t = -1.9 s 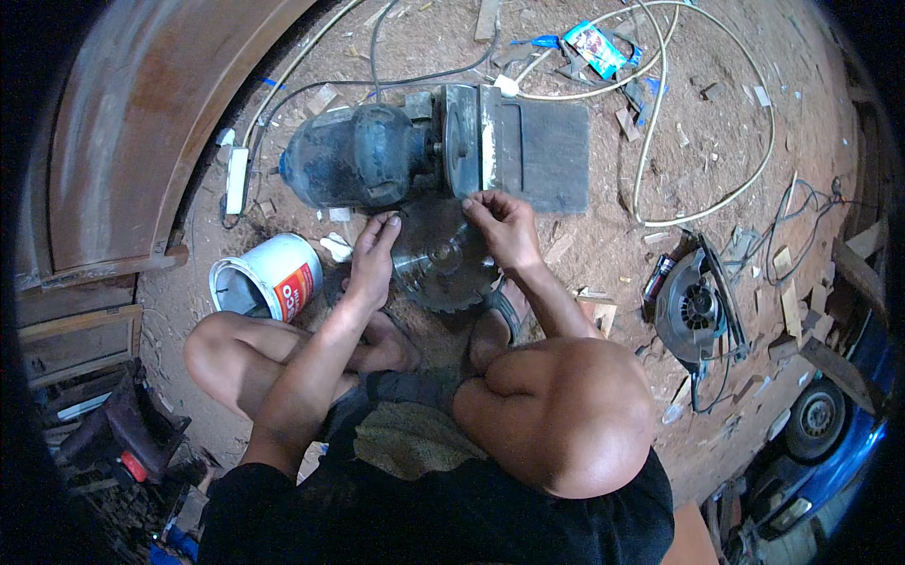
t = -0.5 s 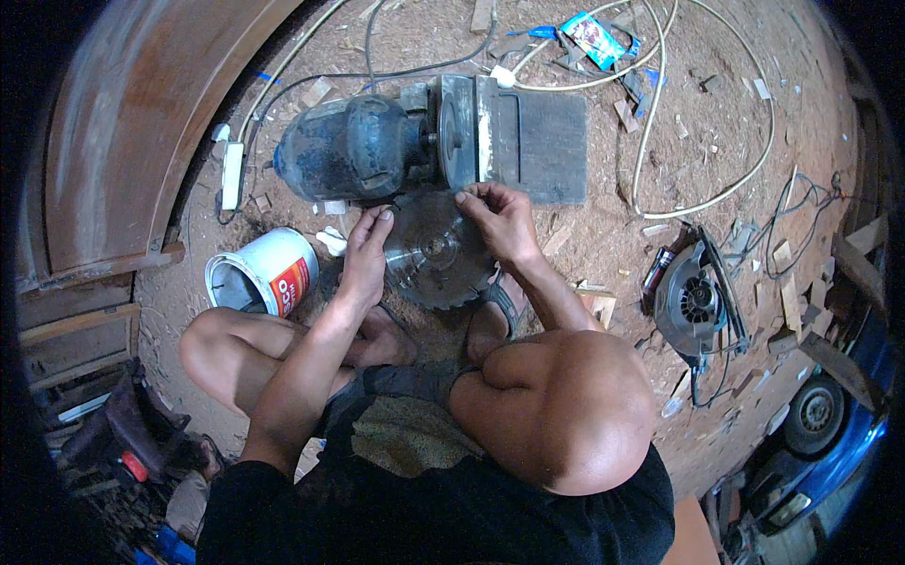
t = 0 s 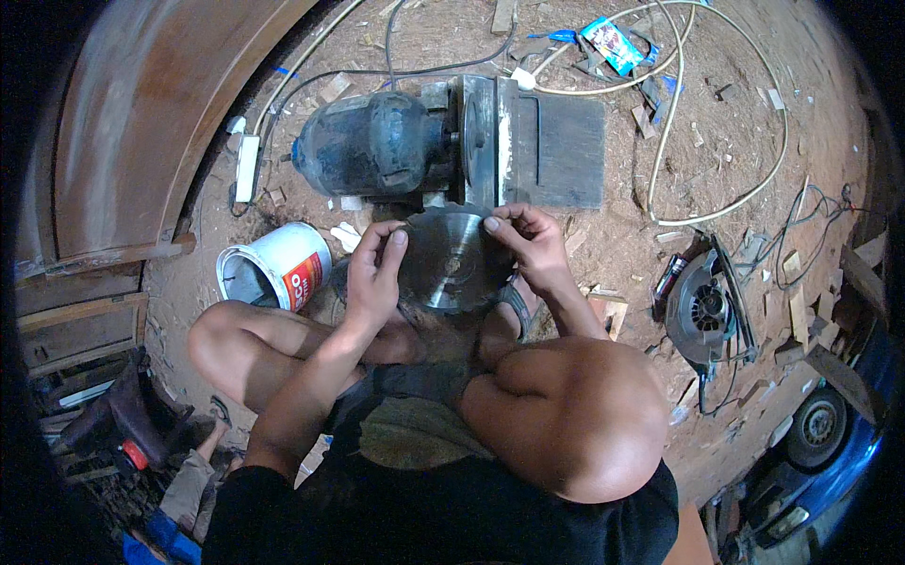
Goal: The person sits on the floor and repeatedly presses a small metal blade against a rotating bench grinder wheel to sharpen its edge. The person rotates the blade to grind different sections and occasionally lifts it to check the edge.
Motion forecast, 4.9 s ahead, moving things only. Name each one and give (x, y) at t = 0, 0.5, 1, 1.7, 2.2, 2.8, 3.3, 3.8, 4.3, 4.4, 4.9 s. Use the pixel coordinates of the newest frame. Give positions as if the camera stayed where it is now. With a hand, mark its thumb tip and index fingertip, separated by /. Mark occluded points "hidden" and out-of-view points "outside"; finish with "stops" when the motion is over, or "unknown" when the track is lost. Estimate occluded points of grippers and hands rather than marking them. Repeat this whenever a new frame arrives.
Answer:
circular saw blade: (452, 261) (475, 258) (470, 267) (474, 244) (469, 242) (457, 246) (460, 247) (458, 242) (462, 246) (462, 247) (455, 253)
left hand: (400, 235)/(405, 231) (444, 283)/(441, 265) (419, 270)/(420, 254) (411, 234)/(412, 224) (409, 227)/(412, 220) (409, 223)/(407, 217) (417, 213)/(418, 210) (411, 206)/(415, 204) (412, 208)/(419, 205) (413, 207)/(420, 205) (407, 226)/(412, 224)
right hand: (489, 224)/(490, 220) (526, 233)/(526, 221) (532, 240)/(539, 225) (528, 254)/(537, 244) (518, 244)/(522, 234) (489, 223)/(490, 216) (491, 210)/(492, 209) (485, 198)/(484, 200) (483, 196)/(483, 199) (485, 195)/(483, 198) (495, 220)/(496, 216)

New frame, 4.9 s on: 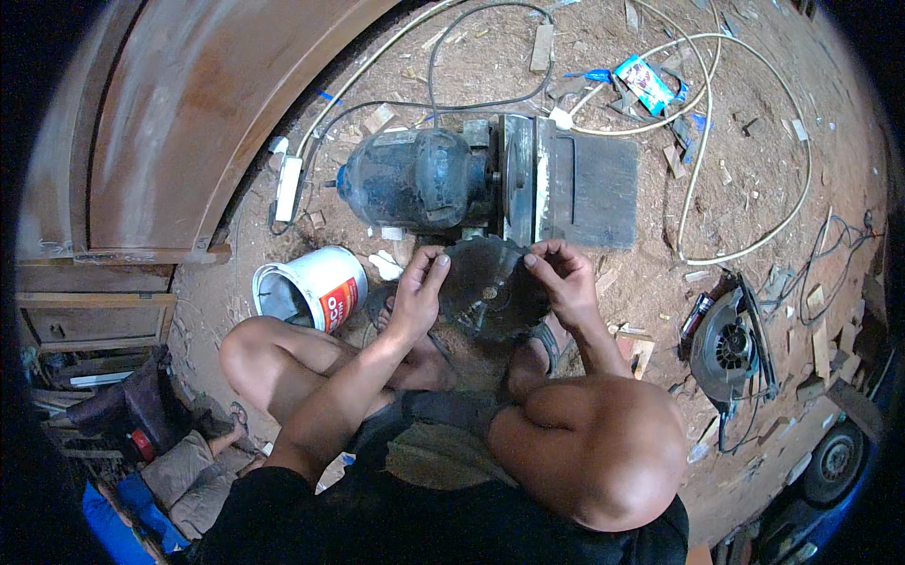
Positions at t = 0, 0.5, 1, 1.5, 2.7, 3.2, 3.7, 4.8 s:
circular saw blade: (489, 288) (488, 269) (487, 276) (492, 278) (494, 276) (496, 291) (491, 285) (491, 275)
right hand: (529, 258)/(530, 254) (524, 250)/(525, 245) (521, 233)/(520, 229) (521, 230)/(519, 227) (518, 228)/(516, 225) (536, 254)/(538, 248) stops

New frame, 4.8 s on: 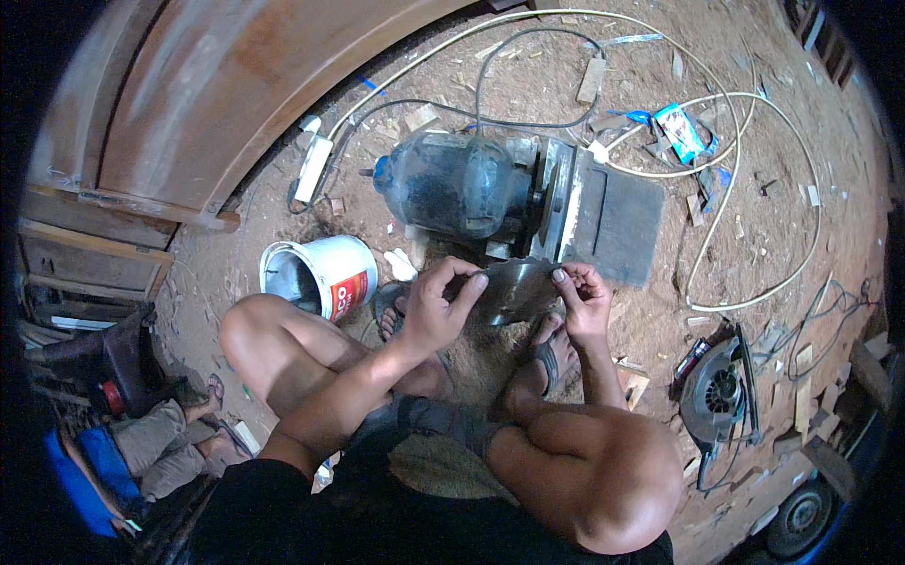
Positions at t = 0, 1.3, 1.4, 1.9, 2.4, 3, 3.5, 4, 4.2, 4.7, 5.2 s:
left hand: (479, 277)/(473, 273) (477, 260)/(474, 264) (477, 259)/(475, 263) (477, 254)/(478, 259) (477, 260)/(477, 264) (470, 263)/(469, 258) (470, 259)/(469, 254) (468, 261)/(473, 255) (468, 261)/(474, 254) (473, 258)/(472, 260) (473, 254)/(475, 257)
right hand: (554, 275)/(558, 269) (550, 252)/(548, 257) (551, 250)/(547, 256) (551, 250)/(547, 255) (551, 256)/(549, 259) (552, 281)/(556, 274) (545, 278)/(550, 273) (550, 293)/(557, 287) (550, 294)/(556, 289) (545, 271)/(548, 267) (546, 257)/(546, 255)

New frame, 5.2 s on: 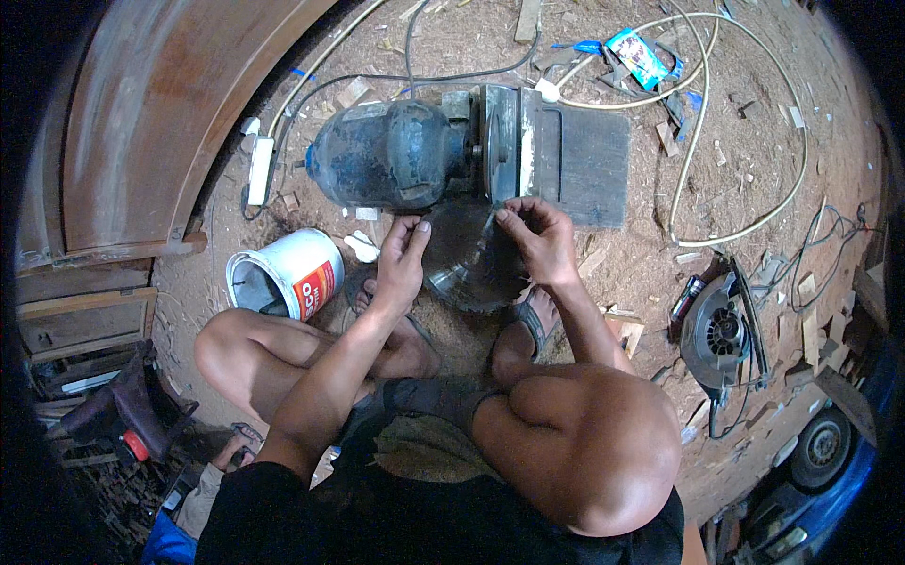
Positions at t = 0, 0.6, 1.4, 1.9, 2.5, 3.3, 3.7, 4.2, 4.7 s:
left hand: (426, 225)/(430, 227) (428, 224)/(432, 227) (427, 224)/(433, 226) (426, 224)/(432, 227) (425, 231)/(430, 233) (434, 254)/(428, 245) (431, 238)/(431, 236) (427, 225)/(430, 226) (424, 223)/(427, 223)
right hand: (503, 214)/(505, 212) (501, 212)/(504, 207) (501, 213)/(505, 208) (500, 214)/(504, 209) (503, 221)/(507, 214) (527, 244)/(532, 237) (515, 235)/(516, 231) (505, 212)/(507, 213) (503, 210)/(503, 212)

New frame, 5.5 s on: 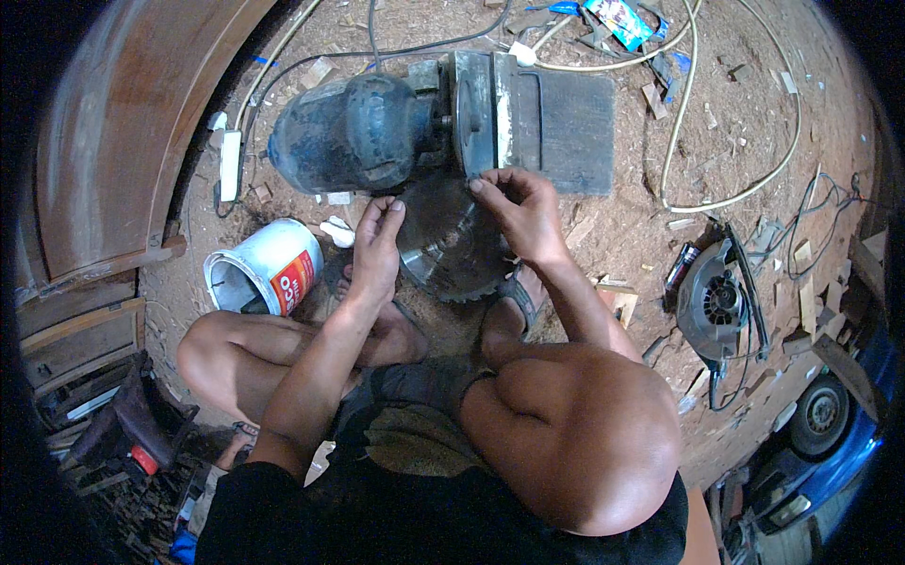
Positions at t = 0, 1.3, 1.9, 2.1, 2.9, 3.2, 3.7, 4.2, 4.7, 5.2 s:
right hand: (481, 189)/(484, 186) (503, 220)/(505, 212) (491, 188)/(491, 185) (489, 185)/(489, 182) (488, 178)/(487, 177) (486, 174)/(487, 173) (485, 173)/(485, 172) (486, 181)/(488, 179) stops

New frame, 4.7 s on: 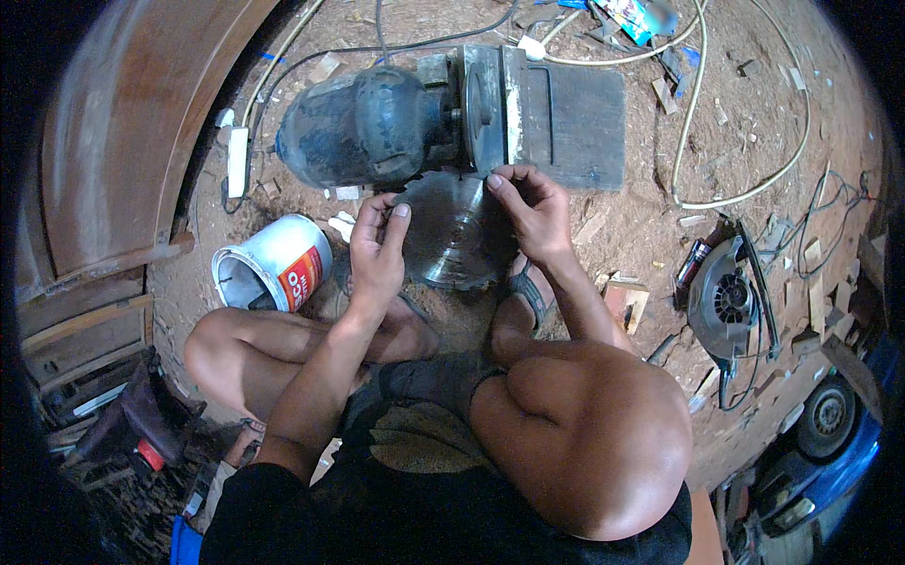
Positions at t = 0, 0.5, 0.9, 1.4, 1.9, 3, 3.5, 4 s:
circular saw blade: (457, 232) (456, 233) (458, 231) (457, 228) (459, 227) (479, 241) (464, 239) (471, 221)
left hand: (403, 208)/(401, 199) (401, 203)/(403, 196) (403, 200)/(406, 194) (405, 198)/(409, 191) (406, 196)/(409, 189) (450, 281)/(444, 266) (423, 254)/(415, 239) (416, 217)/(415, 207)
right hand: (494, 181)/(495, 176) (491, 176)/(492, 175) (492, 174)/(492, 172) (492, 172)/(492, 173) (493, 171)/(493, 171) (530, 211)/(525, 199) (526, 210)/(525, 198) (521, 221)/(527, 213)

